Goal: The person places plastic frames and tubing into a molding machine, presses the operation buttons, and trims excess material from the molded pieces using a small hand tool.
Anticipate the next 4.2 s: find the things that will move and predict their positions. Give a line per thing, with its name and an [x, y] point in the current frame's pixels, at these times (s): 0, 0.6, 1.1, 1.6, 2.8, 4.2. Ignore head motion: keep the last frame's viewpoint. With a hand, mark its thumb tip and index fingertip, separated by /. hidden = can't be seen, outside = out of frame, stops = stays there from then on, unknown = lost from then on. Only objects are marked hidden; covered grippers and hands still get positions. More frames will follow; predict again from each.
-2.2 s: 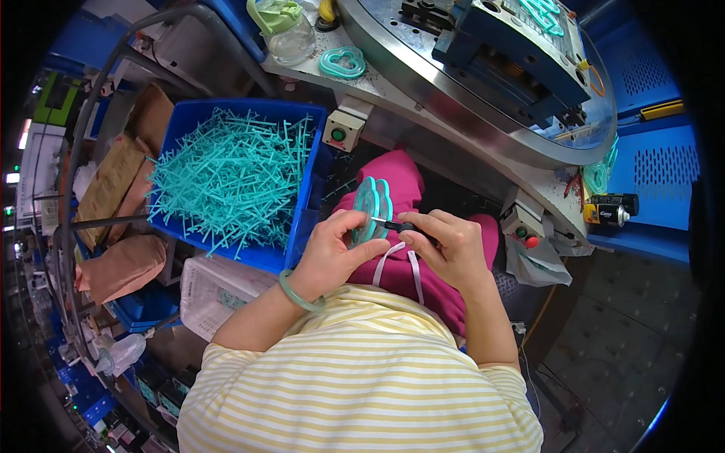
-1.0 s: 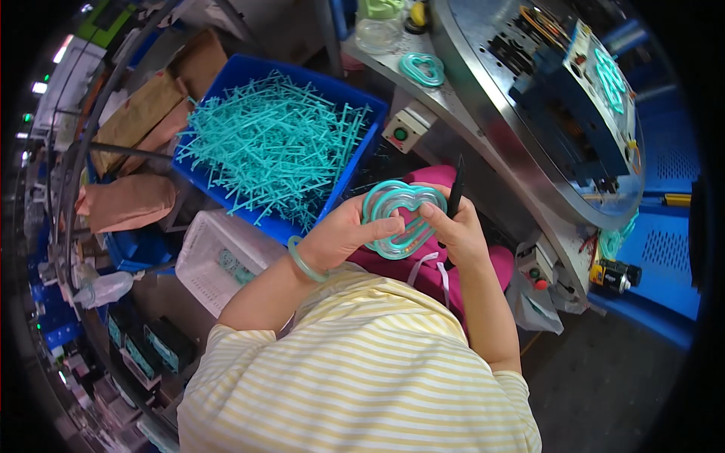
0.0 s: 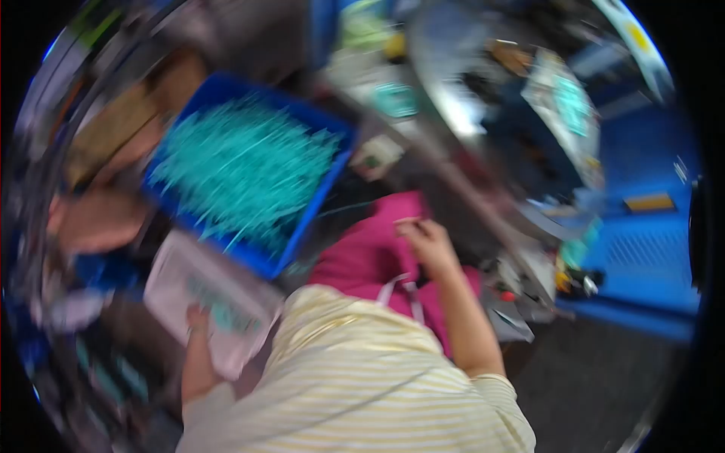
black trimming knife: [492, 336] [532, 425] outside [401, 441] [524, 404] [595, 298]
clear plastic frame: hidden hidden hidden hidden [524, 389] [588, 284]
clear plastic frame: hidden hidden hidden hidden [509, 392] [585, 283]
left hand: [207, 309]/[198, 302] [444, 232]/[444, 232] [472, 309]/[469, 307] [450, 274]/[446, 272] [522, 391]/[541, 363] [596, 32]/[596, 35]
right hand: [405, 229]/[400, 228] [532, 414]/[528, 410] outside [399, 433]/[393, 438] [504, 407]/[506, 395] [591, 288]/[585, 289]

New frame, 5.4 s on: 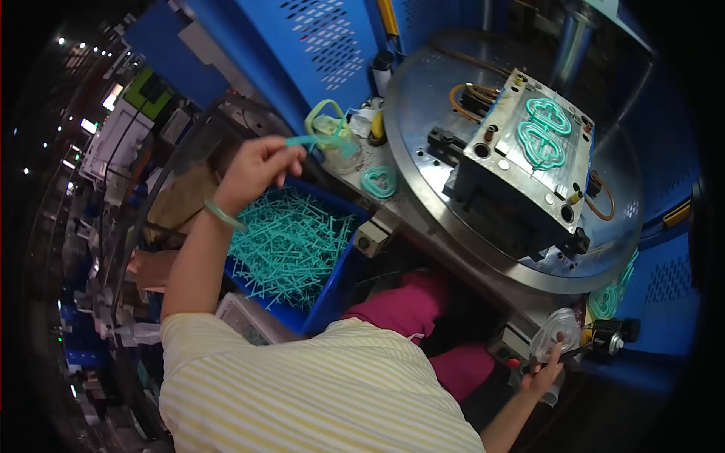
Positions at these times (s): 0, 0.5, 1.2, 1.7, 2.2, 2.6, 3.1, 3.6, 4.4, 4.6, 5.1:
black trimming knife: [570, 354] [529, 400] [561, 375] [572, 395] [556, 335] [580, 192] [571, 113] [569, 111] [562, 108] [562, 107] [592, 154]
clear plastic frame: [560, 330] [524, 376] [550, 351] [565, 369] [526, 312] [532, 169] [551, 117] [556, 119] [557, 124] [556, 119] [551, 118]
clear plastic frame: [553, 337] [515, 374] [535, 345] [549, 347] [510, 302] [518, 181] [506, 111] [526, 132] [536, 141] [533, 135] [548, 148]
teal-rimmed heart-shaped piece: [540, 146] [540, 146] [533, 144] [533, 138] [452, 286] [483, 179] [484, 87] [510, 122] [515, 125] [518, 120] [498, 131]
teal-rimmed heart-shaped piece: [548, 116] [548, 116] [551, 118] [543, 111] [468, 284] [495, 179] [495, 93] [520, 125] [525, 130] [529, 125] [515, 135]
small teal plastic runner: [545, 129] hidden hidden hidden [508, 281] [525, 178] [521, 94] [545, 120] [548, 129] [551, 114] [532, 105]
left hand: [296, 149]/[303, 156] [296, 177]/[295, 172] [530, 130]/[539, 113] [529, 115]/[531, 96] [498, 283]/[523, 259] [515, 156]/[520, 154] [508, 82]/[514, 82] [520, 106]/[541, 103] [520, 107]/[544, 105] [527, 107]/[539, 107] [516, 119]/[527, 110]
right hand: [560, 346]/[558, 335] [523, 387]/[519, 384] [550, 363]/[549, 352] [562, 384]/[566, 368] [529, 332]/[535, 313] [550, 186]/[563, 183] [566, 128]/[571, 117] [565, 126]/[567, 116] [559, 120]/[561, 115] [562, 120]/[565, 114] [577, 151]/[562, 171]

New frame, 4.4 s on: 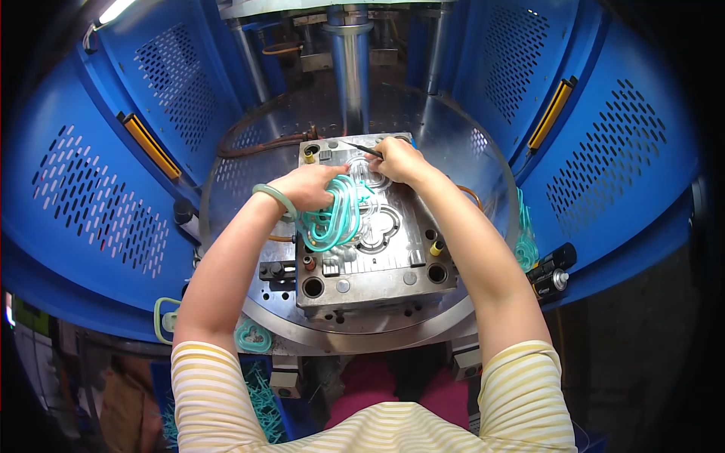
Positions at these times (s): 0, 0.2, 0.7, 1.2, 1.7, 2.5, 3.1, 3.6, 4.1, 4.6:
black trimming knife: [368, 151] [368, 153] [430, 217] [403, 259] [405, 195] [397, 184] [398, 182] [391, 197] [407, 199] [496, 383]
clear plastic frame: [360, 204] [355, 205] [380, 249] [389, 328] [378, 239] [371, 228] [370, 226] [371, 229] [371, 237] [382, 273]
teal-rimmed heart-shaped piece: [328, 217] [328, 214] [309, 288] [336, 356] [325, 305] [326, 308] [325, 308] [329, 310] [329, 311] [286, 428]
teal-rimmed heart-shaped piece: [342, 211] [343, 207] [332, 292] [359, 373] [342, 307] [346, 305] [345, 304] [348, 307] [347, 314] [291, 430]
small teal plastic runner: [365, 193] [359, 178] [328, 228] [375, 348] [360, 287] [364, 296] [366, 296] [368, 296] hidden hidden
left hand: [323, 196]/[347, 169] [329, 194]/[343, 178] [319, 264]/[326, 235] [330, 338]/[360, 330] [316, 277]/[353, 251] [328, 279]/[367, 253] [327, 279]/[367, 252] [330, 279]/[368, 252] [328, 279]/[363, 256] [274, 417]/[280, 402]
right hand: [372, 168]/[371, 159] [374, 168]/[374, 157] [411, 233]/[406, 259] [395, 293]/[395, 287] [395, 221]/[400, 224] [389, 210]/[394, 210] [389, 207]/[393, 208] [386, 230]/[390, 199] [395, 229]/[405, 191] [489, 380]/[479, 381]

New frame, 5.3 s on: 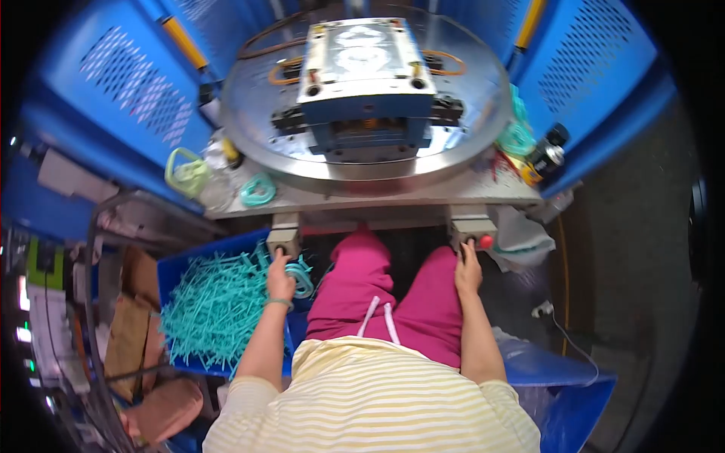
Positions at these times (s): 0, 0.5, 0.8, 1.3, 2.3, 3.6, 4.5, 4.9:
black trimming knife: [462, 254] [405, 249] [380, 264] [372, 247] [339, 229] [263, 280] [299, 249] [298, 256]
teal-rimmed heart-shaped piece: [296, 282] [326, 278] [311, 304] [304, 313] [273, 326] [241, 308] [271, 288] [263, 281]
teal-rimmed heart-shaped piece: [304, 277] [333, 259] [347, 287] [335, 267] [305, 248] [251, 289] [279, 272] [273, 269]
small teal plastic runner: hidden [317, 239] [323, 262] [306, 278] [277, 306] hidden [241, 307] [272, 319]
left hand: [285, 277]/[290, 259] [321, 260]/[321, 252] [321, 269]/[336, 257] [300, 281]/[308, 275] [269, 294]/[277, 296] [236, 302]/[240, 295] [235, 300]/[243, 296] [266, 315]/[276, 316]
right hand: [460, 256]/[463, 243] [391, 248]/[384, 246] [360, 272]/[364, 275] [352, 242]/[349, 256] [321, 228]/[324, 245] [251, 299]/[259, 291] [276, 271]/[284, 268] [275, 272]/[282, 268]

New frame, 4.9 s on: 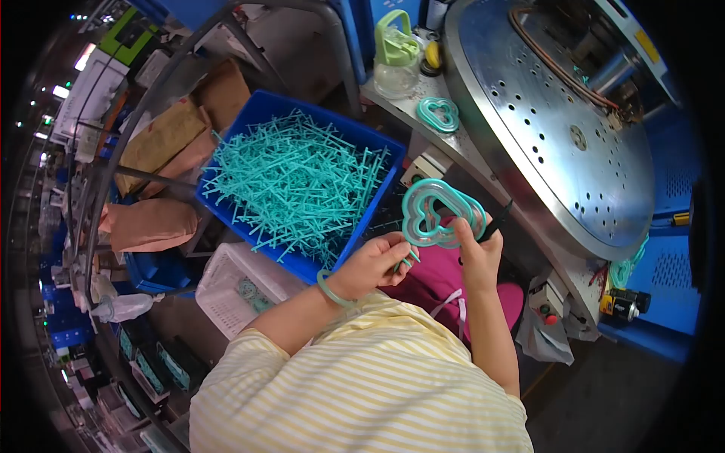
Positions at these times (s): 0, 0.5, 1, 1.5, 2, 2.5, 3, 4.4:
black trimming knife: [492, 228] [485, 232] [472, 277] [481, 282] [499, 265] [487, 278] [511, 264] [490, 276]
teal-rimmed heart-shaped piece: [432, 215] [423, 220] [441, 230] [449, 247] [453, 255] [459, 262] [463, 270] [467, 252]
teal-rimmed heart-shaped piece: [453, 214] [447, 223] [452, 240] [454, 259] [450, 270] [455, 277] [461, 280] [474, 258]
left hand: [408, 249]/[415, 257] [303, 188]/[303, 165] [421, 212]/[438, 222] [440, 220]/[453, 232] [445, 229]/[453, 241] [456, 234]/[462, 249] [461, 249]/[463, 250] [467, 287]/[468, 275]
right hand: [458, 220]/[460, 220] [451, 230]/[455, 230] [445, 276]/[460, 253] [483, 288]/[482, 276] [498, 271]/[496, 265] [486, 287]/[491, 276] [496, 263]/[496, 247] [492, 288]/[498, 272]

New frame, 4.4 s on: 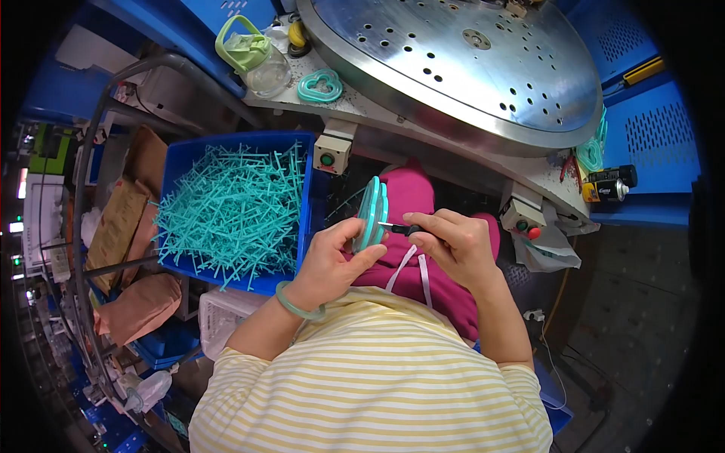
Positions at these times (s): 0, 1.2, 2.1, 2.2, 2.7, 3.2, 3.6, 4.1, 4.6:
black trimming knife: [404, 229] [445, 212] [402, 259] [405, 256] [407, 250] [423, 217] [447, 210] hidden hidden
teal-rimmed heart-shaped piece: [368, 215] [381, 246] [379, 234] [379, 234] [377, 234] [379, 224] [391, 226] [404, 222] [403, 224]
teal-rimmed heart-shaped piece: [379, 217] [399, 253] [393, 233] [393, 232] [392, 232] [390, 228] [402, 228] [425, 223] [427, 224]
left hand: [383, 251]/[382, 238] [379, 266]/[396, 253] [388, 272]/[381, 256] [388, 271]/[381, 255] [386, 270]/[378, 254] [393, 266]/[388, 245] [366, 232]/[369, 219] [387, 234]/[404, 238] [386, 235]/[403, 248]
right hand: [411, 241]/[413, 220] [418, 237]/[418, 220] [410, 269]/[414, 245] [410, 268]/[415, 245] [415, 256]/[418, 239] [397, 228]/[399, 201] [414, 224]/[414, 196] [424, 244]/[422, 232] [425, 241]/[426, 233]

